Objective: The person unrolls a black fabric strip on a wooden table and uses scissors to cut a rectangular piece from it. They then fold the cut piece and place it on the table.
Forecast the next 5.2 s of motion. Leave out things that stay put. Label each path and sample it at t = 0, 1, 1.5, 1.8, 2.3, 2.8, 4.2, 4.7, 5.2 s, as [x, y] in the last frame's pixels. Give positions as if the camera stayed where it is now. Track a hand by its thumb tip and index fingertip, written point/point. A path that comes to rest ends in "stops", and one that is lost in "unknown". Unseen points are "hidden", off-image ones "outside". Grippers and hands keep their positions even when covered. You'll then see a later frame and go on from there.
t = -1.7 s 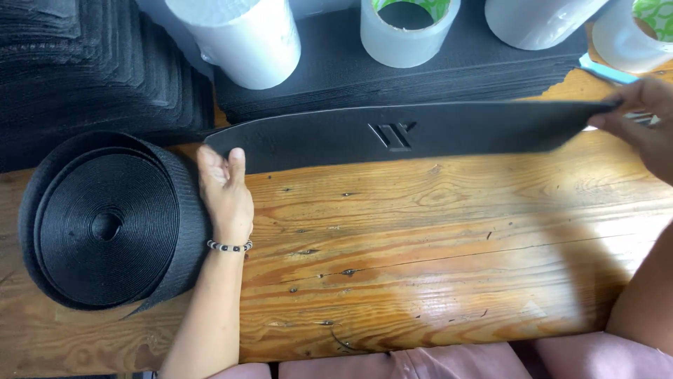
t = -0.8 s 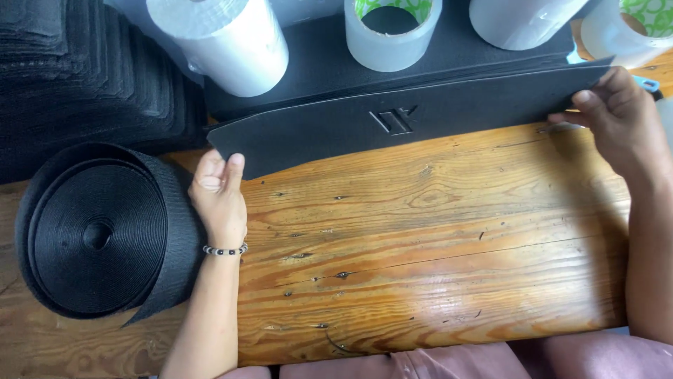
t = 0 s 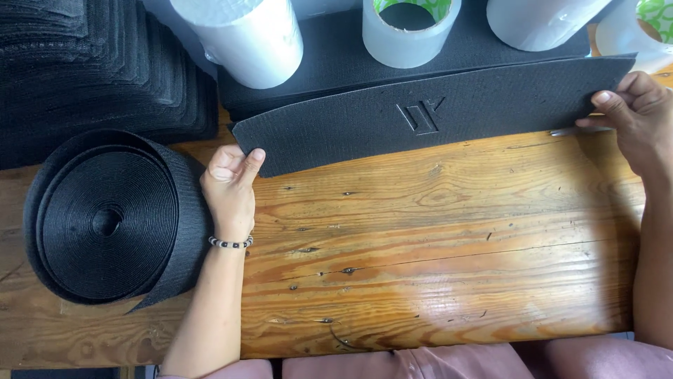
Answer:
black fabric strip with logo: [429, 114] [424, 117] [415, 122] [416, 123] [432, 121] [436, 122] [419, 121] [420, 122] [425, 124]
left hand: [260, 152]/[252, 151] [259, 151]/[245, 161] [248, 149]/[238, 154] [248, 150]/[239, 155] [266, 156]/[259, 156] [271, 159]/[260, 158] [250, 150]/[242, 164] [252, 153]/[243, 164] [259, 156]/[249, 167]
right hand: [596, 94]/[612, 101] [597, 99]/[613, 102] [583, 111]/[603, 119] [583, 114]/[603, 122] [604, 106]/[630, 107] [606, 104]/[627, 106] [588, 104]/[598, 100] [590, 104]/[603, 108] [599, 105]/[608, 103]

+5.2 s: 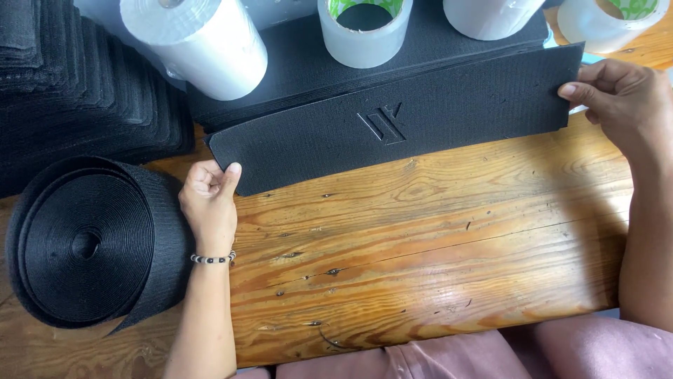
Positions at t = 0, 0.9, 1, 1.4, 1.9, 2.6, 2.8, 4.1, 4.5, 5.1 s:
black fabric strip with logo: [394, 120] [404, 125] [410, 128] [425, 126] [421, 133] [354, 222] [324, 266] [304, 266] stops
left hand: [235, 166]/[226, 177] [245, 174]/[236, 179] [251, 181]/[243, 187] [261, 185]/[248, 191] [263, 200]/[250, 211] [269, 288]/[262, 266] [373, 194]/[362, 158] [377, 174]/[347, 185] [366, 173]/[347, 180] [365, 171]/[346, 176]
right hand: [562, 86]/[571, 83] [572, 89]/[587, 90] [577, 89]/[591, 89] [593, 84]/[608, 84] [590, 87]/[610, 84] [488, 148]/[494, 148] [446, 176]/[448, 170] [410, 181]/[406, 179] [412, 179]/[409, 182] [408, 183]/[412, 192]

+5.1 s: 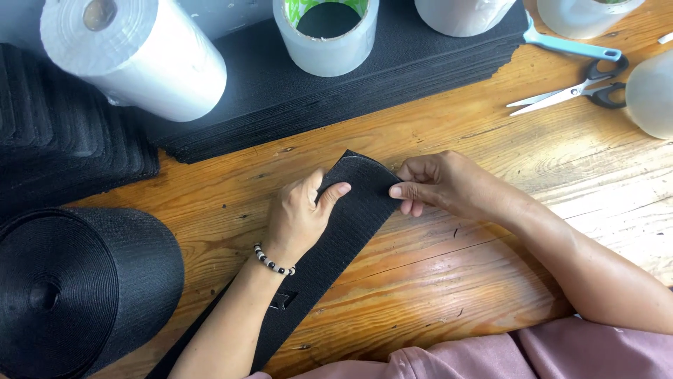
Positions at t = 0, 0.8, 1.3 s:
black-handled scissors: [577, 91] [546, 105] [516, 131]
left hand: [345, 184]/[326, 190] [328, 180]/[317, 173] [328, 178]/[314, 180]
right hand: [392, 194]/[397, 202] [525, 113]/[523, 108] [511, 116]/[523, 96]

